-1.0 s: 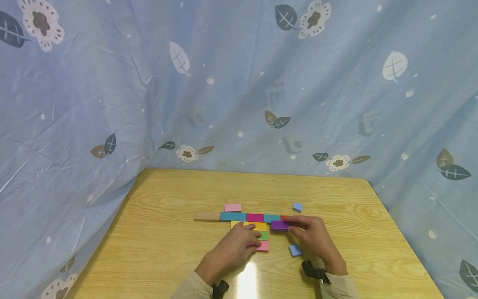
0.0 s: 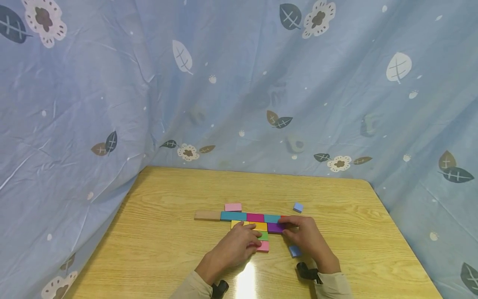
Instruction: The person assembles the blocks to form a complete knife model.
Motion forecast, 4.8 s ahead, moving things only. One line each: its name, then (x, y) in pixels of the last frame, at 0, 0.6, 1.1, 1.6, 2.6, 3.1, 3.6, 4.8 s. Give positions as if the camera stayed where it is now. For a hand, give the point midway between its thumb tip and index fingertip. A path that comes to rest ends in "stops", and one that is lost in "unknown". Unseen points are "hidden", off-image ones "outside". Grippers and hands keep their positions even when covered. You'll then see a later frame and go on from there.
light pink rectangular block: (233, 207) (233, 207) (233, 207) (233, 207) (233, 207) (235, 205) (245, 203) (291, 231)
right hand: (283, 229) (281, 228) (267, 204) (249, 199) (238, 206) (240, 205) (251, 203) (299, 233)

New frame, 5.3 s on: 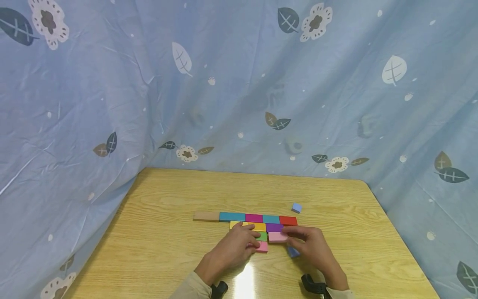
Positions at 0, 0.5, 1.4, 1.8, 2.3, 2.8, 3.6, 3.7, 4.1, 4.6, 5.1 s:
right hand: (286, 238) (283, 240) (281, 241) (279, 241) (280, 241) (291, 222) (303, 204) (303, 204) (301, 206) (302, 207) (301, 216)

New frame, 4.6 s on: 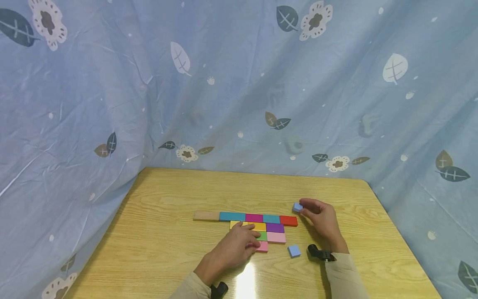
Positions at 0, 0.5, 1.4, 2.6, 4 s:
small light blue square block: (298, 208) (297, 216) (290, 229) stops
right hand: (303, 207) (301, 216) (292, 230) (292, 232) unknown

